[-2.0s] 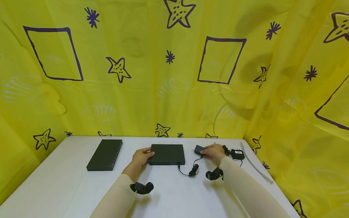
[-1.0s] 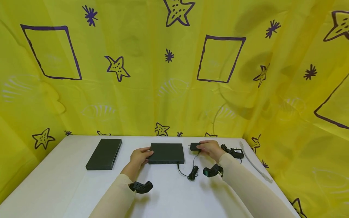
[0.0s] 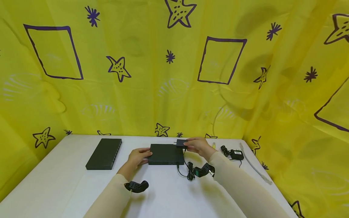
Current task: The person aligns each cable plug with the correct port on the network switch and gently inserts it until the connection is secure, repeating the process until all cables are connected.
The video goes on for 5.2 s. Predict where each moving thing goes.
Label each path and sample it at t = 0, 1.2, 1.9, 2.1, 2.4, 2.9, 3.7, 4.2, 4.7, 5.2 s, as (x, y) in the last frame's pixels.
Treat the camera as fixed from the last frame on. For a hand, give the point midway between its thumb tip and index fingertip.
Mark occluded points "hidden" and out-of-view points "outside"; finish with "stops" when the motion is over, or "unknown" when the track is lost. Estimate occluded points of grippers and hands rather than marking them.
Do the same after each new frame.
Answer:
black power adapter with cord: (182, 144) (169, 145) (164, 146) (163, 146) stops
right hand: (188, 143) (174, 144) (169, 146) (168, 146) (166, 146) (167, 147) (170, 146) (183, 144) (189, 159) (188, 164)

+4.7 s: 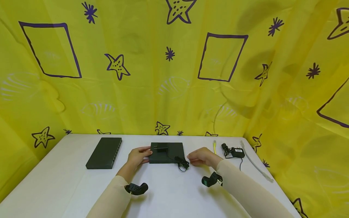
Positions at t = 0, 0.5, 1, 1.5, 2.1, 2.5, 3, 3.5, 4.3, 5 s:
right hand: (190, 158) (188, 163) (189, 162) (187, 159) (184, 155) (183, 153) (182, 153) (182, 152) (184, 151) (186, 151)

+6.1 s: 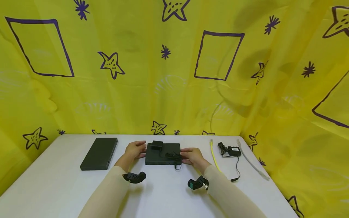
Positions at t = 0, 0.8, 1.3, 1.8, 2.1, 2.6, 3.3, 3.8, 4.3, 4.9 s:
left hand: (148, 145) (150, 146) (148, 149) (148, 153) (147, 156) (149, 154) (149, 154) (149, 154) (149, 155) (151, 160)
right hand: (183, 153) (184, 158) (185, 156) (185, 153) (186, 152) (187, 152) (186, 162) (186, 162) (187, 158) (186, 152)

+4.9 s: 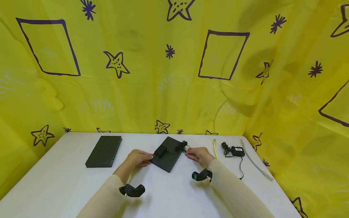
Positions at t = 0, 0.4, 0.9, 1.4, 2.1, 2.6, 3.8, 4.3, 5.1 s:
black power adapter with cord: (160, 151) (162, 152) (165, 153) stops
left hand: (155, 158) (157, 161) (161, 165) (164, 166) (164, 166) (164, 166) (162, 147) stops
right hand: (190, 152) (189, 149) (189, 146) (189, 146) (189, 148) (186, 153) (185, 156) stops

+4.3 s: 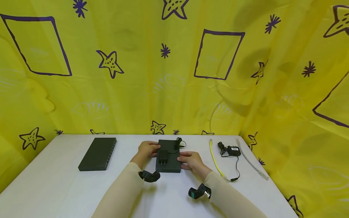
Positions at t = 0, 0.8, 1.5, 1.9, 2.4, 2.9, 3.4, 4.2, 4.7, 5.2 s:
left hand: (161, 146) (160, 147) (157, 150) (156, 150) (157, 150) (157, 143) (159, 145) (155, 148) (151, 150) (151, 152)

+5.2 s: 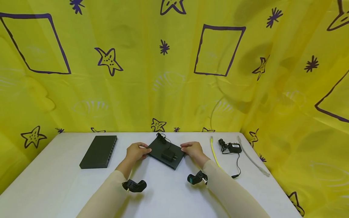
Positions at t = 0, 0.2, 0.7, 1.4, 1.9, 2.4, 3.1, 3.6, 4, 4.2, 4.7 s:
black power adapter with cord: (167, 155) (169, 155) (170, 155) (170, 155) (169, 155) (170, 154) (171, 153) (172, 151) (173, 150) stops
left hand: (151, 150) (152, 151) (153, 146) (156, 143) (156, 143) (156, 143) (153, 146) stops

